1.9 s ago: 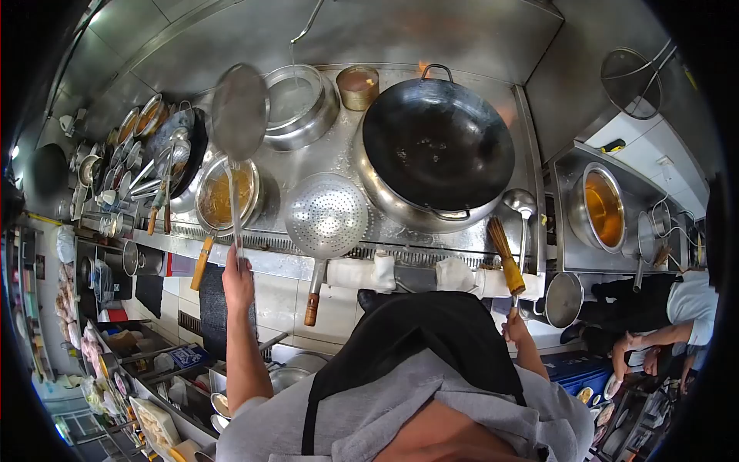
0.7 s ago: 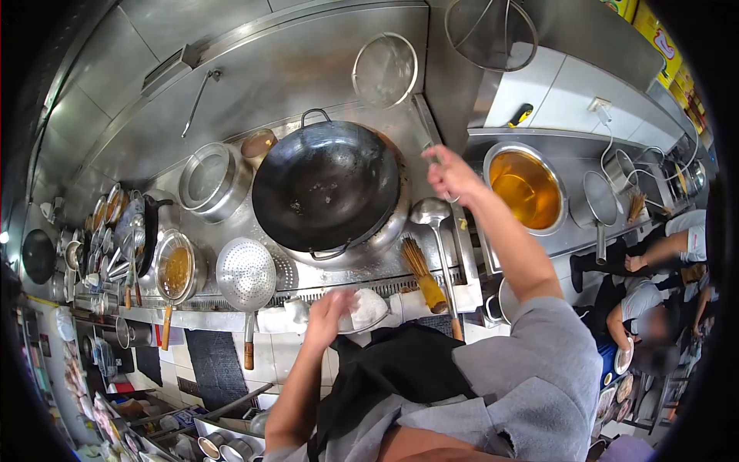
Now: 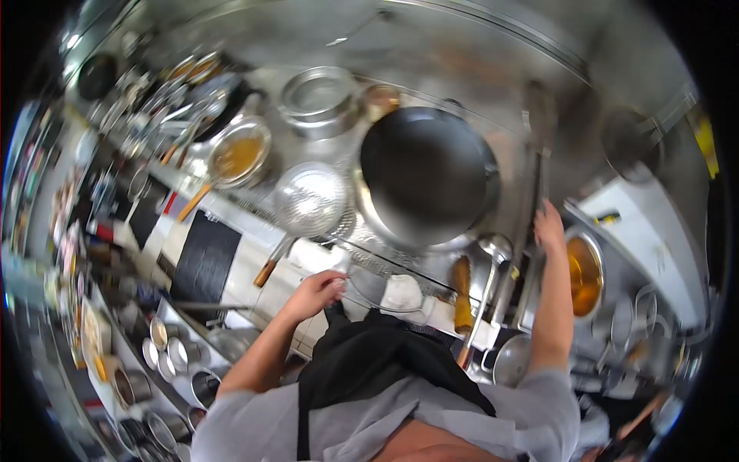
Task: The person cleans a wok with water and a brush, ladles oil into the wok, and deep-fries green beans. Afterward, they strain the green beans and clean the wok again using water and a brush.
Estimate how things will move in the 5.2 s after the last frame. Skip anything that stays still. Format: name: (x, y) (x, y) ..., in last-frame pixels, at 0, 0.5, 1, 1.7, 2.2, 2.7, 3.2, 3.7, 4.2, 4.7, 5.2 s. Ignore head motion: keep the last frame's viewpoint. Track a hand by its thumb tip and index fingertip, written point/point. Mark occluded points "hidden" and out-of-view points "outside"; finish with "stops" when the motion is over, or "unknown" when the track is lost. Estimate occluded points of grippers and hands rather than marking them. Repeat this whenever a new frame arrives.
fine mesh strainer with wire handle: (539, 115) (296, 108) (226, 148) (227, 149) (186, 117) (168, 127) (184, 124) (230, 140) (229, 137) (189, 122) (166, 144)
mesh strainer with wooden handle: (239, 155) (239, 155) (239, 155) (239, 150) (210, 108) (194, 114) (206, 114) (243, 135) (243, 132) (212, 111) (188, 131)
long steel ladle: (497, 247) (497, 247) (504, 249) (517, 131) (257, 125) (238, 155) (248, 125) (405, 141) (456, 155) (309, 110) (237, 151)
left hand: (340, 283)/(345, 279) (336, 223)/(341, 216) (194, 209)/(187, 208) (221, 213)/(222, 211) (196, 186)/(196, 184) (185, 193)/(186, 189) (195, 188)/(196, 187) (228, 202)/(228, 203) (228, 199)/(228, 199) (197, 185)/(198, 186) (181, 206)/(182, 204)
right hand: (539, 213)/(540, 200) (344, 251)/(339, 245) (446, 353)/(469, 349) (405, 283)/(423, 273) (262, 203)/(272, 179) (228, 197)/(239, 183) (239, 164)/(240, 165) (377, 225)/(391, 204) (432, 273)/(452, 240) (299, 198)/(312, 172) (233, 204)/(244, 183)

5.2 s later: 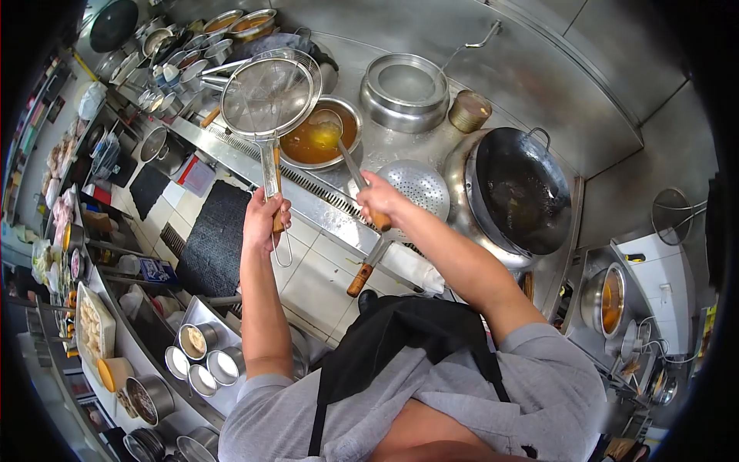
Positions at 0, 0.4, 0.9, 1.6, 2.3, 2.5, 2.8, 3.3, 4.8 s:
fine mesh strainer with wire handle: (267, 98) (269, 103) (313, 129) (312, 124) (283, 68) (280, 81) (275, 88) (312, 125) (312, 126)
mesh strainer with wooden handle: (278, 89) (280, 95) (325, 127) (324, 124) (294, 60) (290, 73) (286, 79) (322, 125) hidden
long steel ladle: (324, 127) (346, 110) (531, 152) (583, 170) (335, 109) (324, 130) (331, 117) (502, 120) (541, 252)
left hand: (281, 194)/(279, 190) (284, 194)/(282, 192) (318, 203)/(315, 203) (324, 201)/(321, 201) (291, 159)/(290, 161) (287, 171)/(287, 176) (285, 177)/(284, 180) (314, 192)/(311, 199) outside
right hand: (358, 201)/(362, 175) (411, 166)/(404, 159) (568, 239)/(559, 219) (567, 287)/(580, 261) (372, 201)/(373, 168) (355, 189)/(362, 168) (383, 161)/(378, 152) (560, 220)/(545, 193) (536, 312)/(541, 288)

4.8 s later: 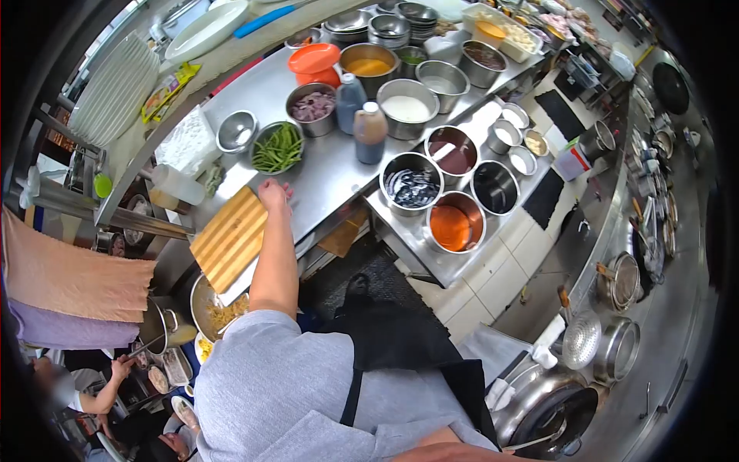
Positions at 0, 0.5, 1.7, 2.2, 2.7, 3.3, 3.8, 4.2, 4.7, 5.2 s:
long steel ladle: (562, 429) (552, 429) (553, 441) (552, 441) (557, 428) stops
steel bowl: (277, 148) (270, 168) (594, 361) (616, 320) (592, 328) (520, 282) (336, 191) (238, 127) hidden hidden
green beans: (277, 149) (269, 173) (573, 342) (576, 336) stops
left hand: (272, 176)/(270, 175) (247, 176)/(248, 171) (603, 341)/(619, 350) (608, 318)/(622, 298) (580, 325)/(593, 309) (493, 290)/(510, 255) (312, 174)/(320, 167) (235, 141)/(246, 144) (432, 270)/(442, 265) (494, 352)/(502, 349)
right hand: (497, 439)/(520, 439) (499, 441)/(519, 441) (475, 449)/(486, 456) (485, 445)/(493, 454) (492, 448)/(503, 457) (508, 424)/(532, 420) (440, 343)/(453, 328) (431, 327)/(440, 316) (416, 389)/(428, 384) (396, 430)/(403, 429)

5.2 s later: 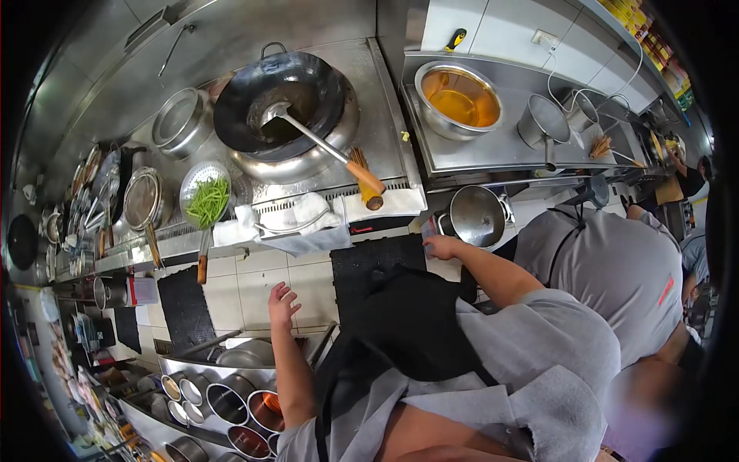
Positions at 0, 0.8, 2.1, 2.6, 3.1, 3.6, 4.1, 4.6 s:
long steel ladle: (275, 113) (275, 113) (271, 110) (278, 108) (294, 82) (273, 86) (258, 99) (261, 109)
folded white cloth: (237, 228) (237, 228) (237, 228) (240, 223) (197, 217) (267, 153) (241, 188) (232, 229)
left hand: (291, 293)/(282, 282) (288, 285)/(291, 285) (210, 263)/(204, 258) (241, 223)/(221, 212) (195, 214)/(191, 207) (260, 142)/(268, 145) (230, 174)/(245, 177) (242, 234)/(233, 224)
right hand: (432, 254)/(425, 245) (478, 304)/(480, 299) (344, 182)/(332, 148) (277, 182)/(295, 156) (297, 171)/(303, 136) (303, 159)/(308, 137) (292, 140)/(300, 126) (286, 144)/(294, 133)

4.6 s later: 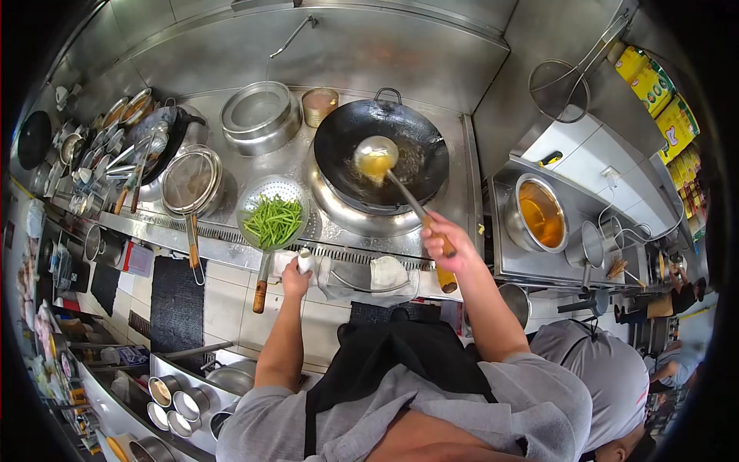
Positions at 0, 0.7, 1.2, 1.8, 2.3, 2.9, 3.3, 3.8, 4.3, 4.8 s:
long steel ladle: (375, 156) (375, 139) (416, 155) (380, 148) (417, 144) (425, 142) (413, 133) (414, 117) (461, 216) (456, 213)
perforated steel skimmer: (274, 211) (272, 212) (269, 216) (356, 117) (359, 120) (372, 108) (371, 115) (311, 134) (279, 213) (283, 224)
green beans: (273, 219) (272, 222) (269, 226) (364, 147) (377, 162) stops
left hand: (309, 273)/(301, 259) (266, 265)/(251, 253) (278, 284)/(276, 282) (337, 215)/(325, 191) (323, 218)/(312, 190) (329, 206)/(325, 174) (333, 206)/(331, 172) (327, 254)/(300, 221) (277, 278)/(275, 276) (285, 290)/(288, 286)
right hand: (430, 227)/(426, 211) (410, 238)/(415, 214) (458, 282)/(461, 250) (404, 240)/(412, 215) (436, 278)/(445, 248) (451, 268)/(455, 240) (445, 265)/(449, 234) (453, 297)/(464, 259) (459, 330)/(468, 305) (450, 320)/(464, 296)

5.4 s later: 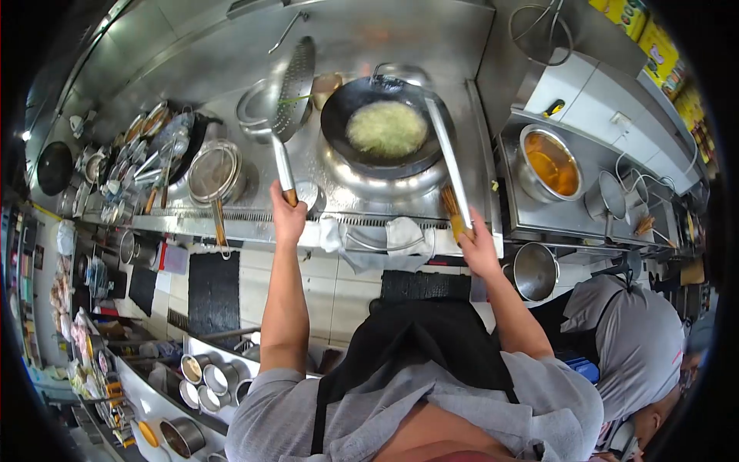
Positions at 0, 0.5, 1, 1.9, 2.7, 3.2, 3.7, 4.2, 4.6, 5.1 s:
long steel ladle: (404, 76) (409, 112) (390, 136) (372, 117) (346, 106) (367, 129) (395, 102) (405, 88) (374, 117) (381, 93)
perforated steel skimmer: (294, 89) (343, 79) (276, 166) (287, 188) stops
left hand: (299, 203)/(280, 182) (340, 164)/(324, 145) (299, 239)/(290, 234) (276, 259)/(284, 260) (270, 278)/(280, 279) (268, 289)/(277, 290) (309, 317)/(317, 324) (310, 326)/(317, 331) (313, 319)/(319, 325) (310, 328)/(317, 333)
right hand: (460, 235)/(468, 206) (473, 224)/(470, 191) (474, 221)/(466, 190) (395, 186)/(401, 171) (403, 196)/(406, 164) (430, 212)/(424, 184) (445, 181)/(440, 153) (444, 165)/(443, 138) (405, 161)/(401, 156) (430, 157)/(425, 143)

